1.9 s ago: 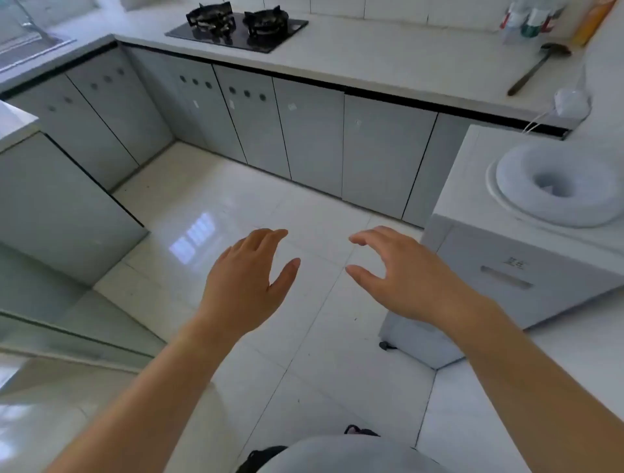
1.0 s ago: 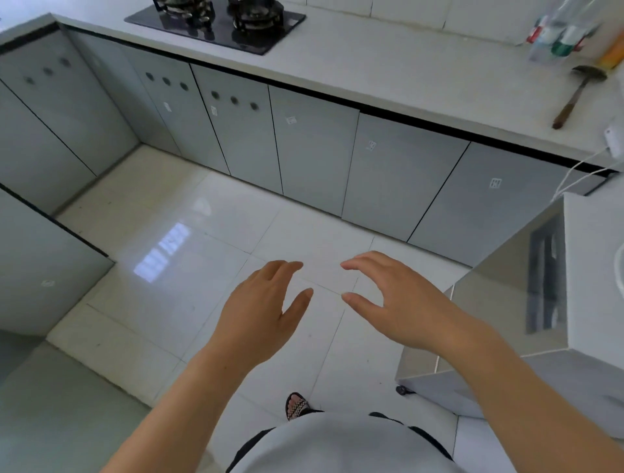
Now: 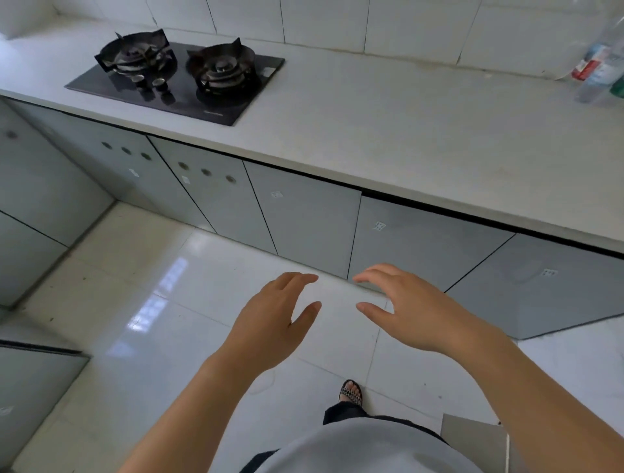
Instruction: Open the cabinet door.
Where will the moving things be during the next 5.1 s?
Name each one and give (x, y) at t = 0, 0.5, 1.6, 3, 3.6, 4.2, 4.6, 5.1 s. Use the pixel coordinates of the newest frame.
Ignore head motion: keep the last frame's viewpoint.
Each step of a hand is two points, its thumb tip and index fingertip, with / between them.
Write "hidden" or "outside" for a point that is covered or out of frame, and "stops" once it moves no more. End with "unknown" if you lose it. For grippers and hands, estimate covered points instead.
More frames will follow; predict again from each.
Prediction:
grey cabinet door with black trim (right-hinged): (421, 244) (421, 244) (421, 244) (414, 247) (405, 255) (393, 259) (387, 260) (382, 279)
left hand: (321, 298)/(321, 269) (344, 222)/(350, 207) (346, 212)/(353, 200) (347, 198)/(350, 184) (340, 215)/(349, 203) (351, 241)/(356, 234) (351, 245)/(357, 236) (354, 265)/(354, 265)
right hand: (355, 300)/(349, 273) (372, 224)/(371, 211) (360, 215)/(365, 204) (363, 204)/(373, 194) (358, 220)/(370, 209) (359, 224)/(371, 213) (361, 220)/(375, 208) (362, 246)/(375, 235)

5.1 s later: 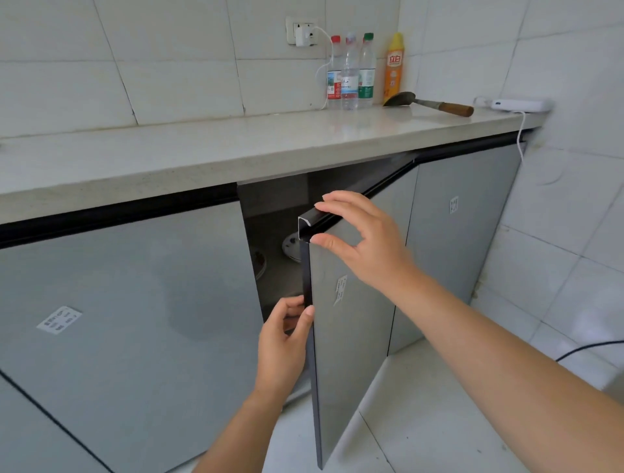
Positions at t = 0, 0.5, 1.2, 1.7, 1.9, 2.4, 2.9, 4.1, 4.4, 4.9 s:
grey cabinet door with black trim (right-hinged): (359, 307) (423, 326) (546, 316) (583, 307) (584, 309) (581, 311) (426, 253) stops
grey cabinet door with black trim (left-hinged): (141, 332) (141, 332) (141, 332) (141, 332) (141, 332) (141, 332) (141, 332) (141, 332) (175, 345) (182, 349)
left hand: (311, 307)/(312, 303) (389, 339)/(392, 311) (545, 359)/(554, 334) (616, 346)/outside outside outside (453, 334)/(455, 305) (209, 287)/(200, 259) (209, 278)/(195, 251) (207, 202)/(185, 180)
right hand: (313, 233)/(317, 206) (397, 259)/(399, 222) (590, 272)/(605, 238) outside outside outside (544, 288)/(547, 274) (239, 238)/(244, 221) (244, 237)/(241, 226) (250, 250)/(245, 239)

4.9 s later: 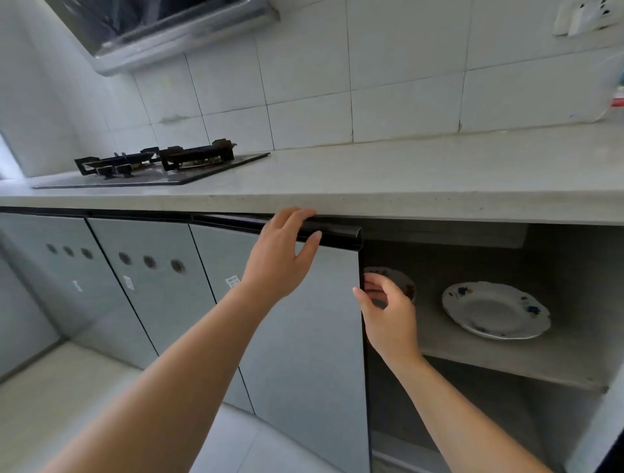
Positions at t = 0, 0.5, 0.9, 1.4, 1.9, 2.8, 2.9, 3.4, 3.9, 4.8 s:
grey cabinet door with black trim (left-hinged): (294, 341) (262, 362) (226, 384) (187, 410) (180, 422) (104, 445) (103, 442) (94, 428) (114, 406) (166, 319)
left hand: (318, 232)/(313, 207) (296, 246)/(305, 228) (277, 259)/(289, 236) (234, 277)/(256, 253) (235, 286)/(253, 284) outside/(29, 338) outside/(3, 338) outside outside (107, 303)/(126, 287)
right hand: (357, 288)/(360, 275) (338, 312)/(342, 297) (324, 329)/(330, 312) (287, 359)/(284, 342) (255, 382)/(249, 362) (59, 451)/(47, 429) (33, 456)/(24, 430) outside outside (204, 359)/(209, 342)

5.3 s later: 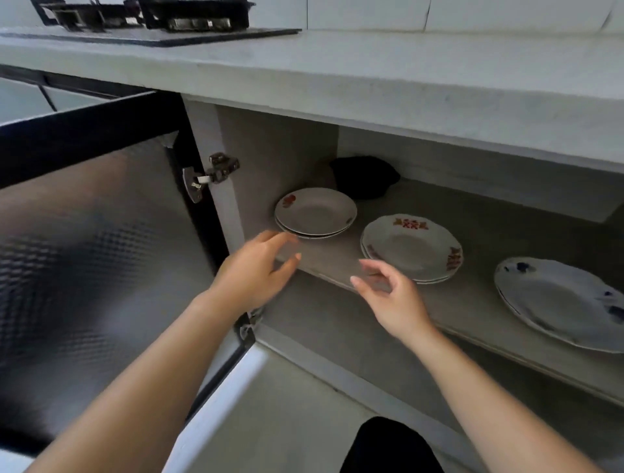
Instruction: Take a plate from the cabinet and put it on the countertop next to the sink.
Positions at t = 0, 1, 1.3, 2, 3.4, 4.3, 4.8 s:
stack of round white plates with orange flower motif: (315, 212) (315, 212) (315, 212) (318, 232) stops
left hand: (299, 252)/(299, 241) (299, 245)/(306, 228) (301, 237)/(305, 236) (302, 269)/(312, 259) (315, 266)/(318, 257) (298, 244)/(293, 231) (291, 246)/(290, 228)
right hand: (351, 278)/(355, 261) (316, 244)/(315, 227) (319, 243)/(315, 240) (327, 266)/(321, 259) (380, 272)/(372, 256) (354, 250)/(358, 231) (348, 242)/(356, 228)

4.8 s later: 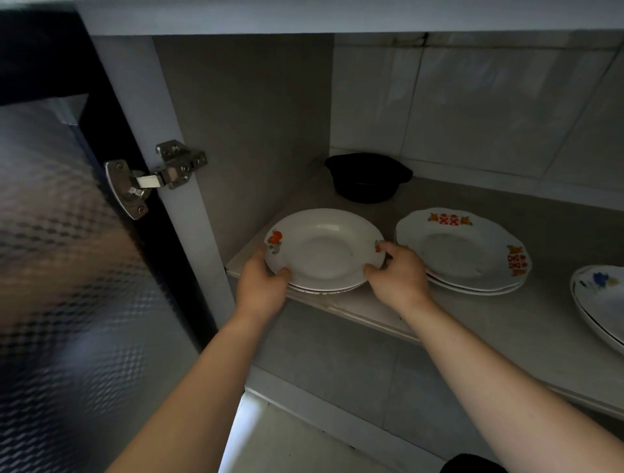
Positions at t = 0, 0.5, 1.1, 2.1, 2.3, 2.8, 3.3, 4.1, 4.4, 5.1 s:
stack of round white plates with orange flower motif: (325, 250) (327, 268) (327, 277) (242, 302) hidden hidden hidden hidden hidden hidden
left hand: (288, 272)/(285, 246) (289, 283)/(275, 256) (284, 289)/(273, 258) (111, 377)/(126, 284) unknown
right hand: (367, 262)/(374, 241) (373, 274)/(375, 255) (375, 280)/(376, 256) (374, 352)/(363, 281) unknown

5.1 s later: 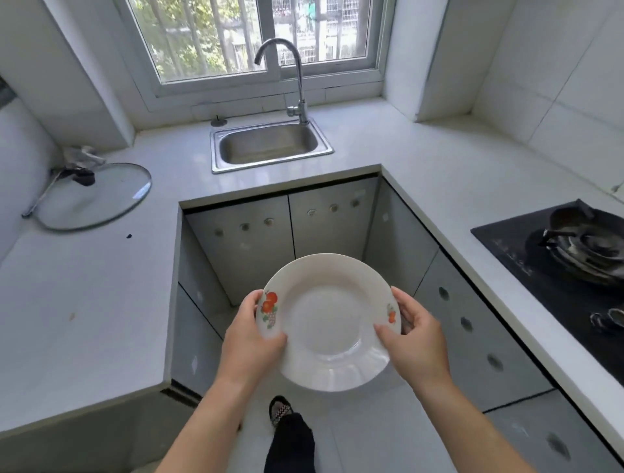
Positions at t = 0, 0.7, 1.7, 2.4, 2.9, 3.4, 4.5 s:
stack of round white plates with orange flower motif: (329, 322) (254, 156) (190, 109) (157, 107) (154, 118) (155, 120) (151, 87)
left hand: (283, 334)/(270, 291) (235, 175)/(222, 155) (177, 131)/(160, 123) (147, 123)/(133, 117) (146, 135)/(133, 129) (146, 137)/(135, 132) (156, 115)/(147, 117)
right hand: (376, 327)/(388, 288) (287, 166)/(293, 149) (216, 119)/(211, 108) (182, 115)/(182, 108) (177, 124)/(177, 118) (177, 125)/(177, 119) (179, 111)/(179, 110)

